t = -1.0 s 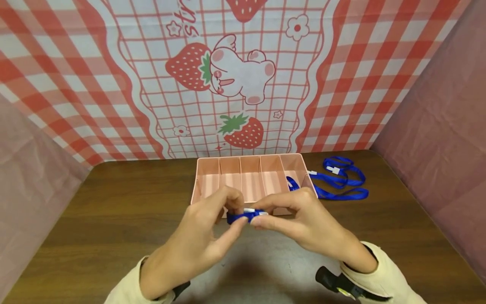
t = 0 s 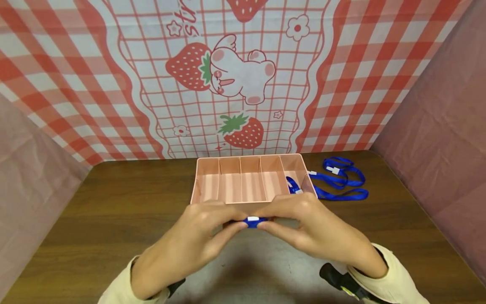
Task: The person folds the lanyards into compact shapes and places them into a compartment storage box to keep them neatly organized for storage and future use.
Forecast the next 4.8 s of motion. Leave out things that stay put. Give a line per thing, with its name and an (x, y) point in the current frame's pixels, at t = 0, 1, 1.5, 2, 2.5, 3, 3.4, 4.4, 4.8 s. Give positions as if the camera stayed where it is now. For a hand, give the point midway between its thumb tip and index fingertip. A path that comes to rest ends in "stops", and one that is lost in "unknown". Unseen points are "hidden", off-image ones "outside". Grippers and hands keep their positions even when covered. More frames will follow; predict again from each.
blue lanyard with white clip: (254, 222) (278, 177) (268, 180) (271, 183) (273, 187) stops
blue lanyard with white clip: (342, 169) (342, 169) (342, 169) (342, 169) (342, 169) (330, 165) (335, 166) (346, 159) (346, 178)
left hand: (253, 225) (238, 208) (232, 215) (232, 218) (232, 217) (233, 217) (232, 217) (235, 209) (260, 205)
right hand: (258, 224) (290, 181) (280, 182) (274, 186) (291, 174) (335, 164) (341, 172) (345, 130) (345, 126)

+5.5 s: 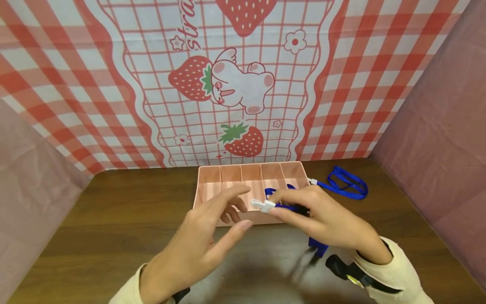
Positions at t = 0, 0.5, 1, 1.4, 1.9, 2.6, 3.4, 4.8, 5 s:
blue lanyard with white clip: (308, 226) (300, 238) (264, 213) (261, 197) (271, 183) (267, 180) (243, 182) (239, 227) (243, 219)
left hand: (256, 207) (253, 225) (237, 211) (212, 195) (188, 183) (173, 175) (146, 189) (137, 273) (157, 237)
right hand: (276, 212) (269, 231) (274, 217) (283, 205) (315, 189) (337, 187) (341, 184) (332, 178) (329, 179)

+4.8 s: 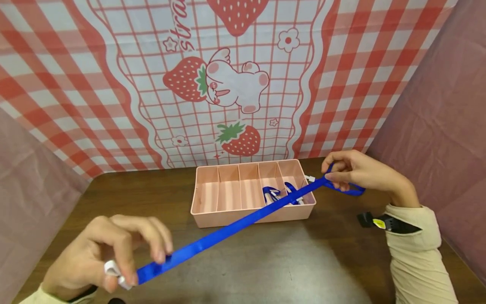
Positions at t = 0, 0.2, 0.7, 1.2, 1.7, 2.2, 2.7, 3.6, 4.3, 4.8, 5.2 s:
blue lanyard with white clip: (235, 226) (239, 218) (245, 196) (245, 211) (247, 223) (261, 226) (266, 232) (259, 237) (270, 215) (263, 217) (261, 214)
left hand: (134, 275) (152, 238) (174, 202) (176, 208) (193, 211) (246, 213) (278, 211) (283, 211) (280, 209) (282, 218) (283, 214)
right hand: (329, 175) (325, 176) (327, 176) (321, 188) (309, 196) (306, 204) (295, 214) (282, 210) (283, 207) (285, 205) (287, 199)

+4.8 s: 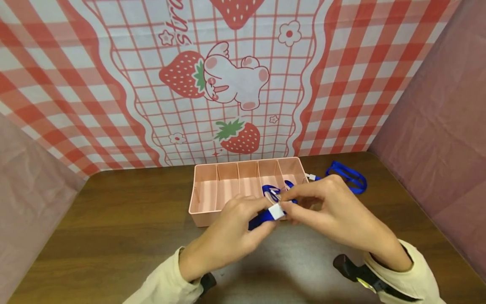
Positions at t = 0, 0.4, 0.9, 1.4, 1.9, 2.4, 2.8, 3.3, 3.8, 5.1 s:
blue lanyard with white clip: (263, 218) (261, 214) (262, 210) (271, 203) (271, 206) (275, 202) (276, 201) (283, 194) (288, 192) (279, 234)
left hand: (282, 219) (283, 215) (278, 214) (275, 208) (272, 211) (268, 214) (264, 216) (263, 212) (258, 218) (264, 283)
right hand: (286, 206) (288, 199) (287, 201) (297, 196) (297, 196) (308, 191) (317, 183) (336, 168) (339, 161) (307, 184)

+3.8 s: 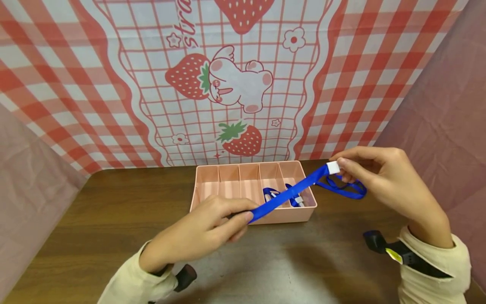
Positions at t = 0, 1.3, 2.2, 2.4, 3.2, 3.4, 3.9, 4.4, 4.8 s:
blue lanyard with white clip: (290, 193) (281, 235) (276, 215) (274, 214) (263, 213) (264, 215) (268, 206) (274, 207) (271, 210)
left hand: (260, 219) (267, 282) (278, 231) (279, 222) (269, 212) (272, 210) (266, 204) (267, 216) (273, 211)
right hand: (340, 165) (308, 187) (291, 200) (284, 203) (274, 211) (277, 211) (296, 198) (300, 194) (300, 195)

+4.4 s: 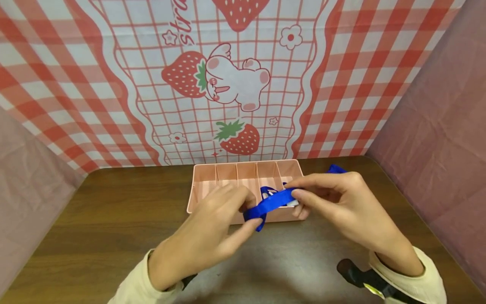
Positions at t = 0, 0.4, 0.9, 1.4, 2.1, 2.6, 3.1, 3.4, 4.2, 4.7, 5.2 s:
blue lanyard with white clip: (270, 205) (267, 208) (268, 206) (269, 206) (267, 201) (271, 204) (268, 212) (266, 204) (266, 196) (274, 194) (274, 193)
left hand: (263, 215) (268, 209) (271, 213) (271, 209) (259, 198) (271, 202) (268, 210) (261, 200) (253, 190) (262, 203) (258, 200)
right hand: (295, 193) (296, 193) (294, 194) (296, 193) (293, 198) (296, 195) (295, 200) (294, 198) (293, 195) (305, 189) (305, 188)

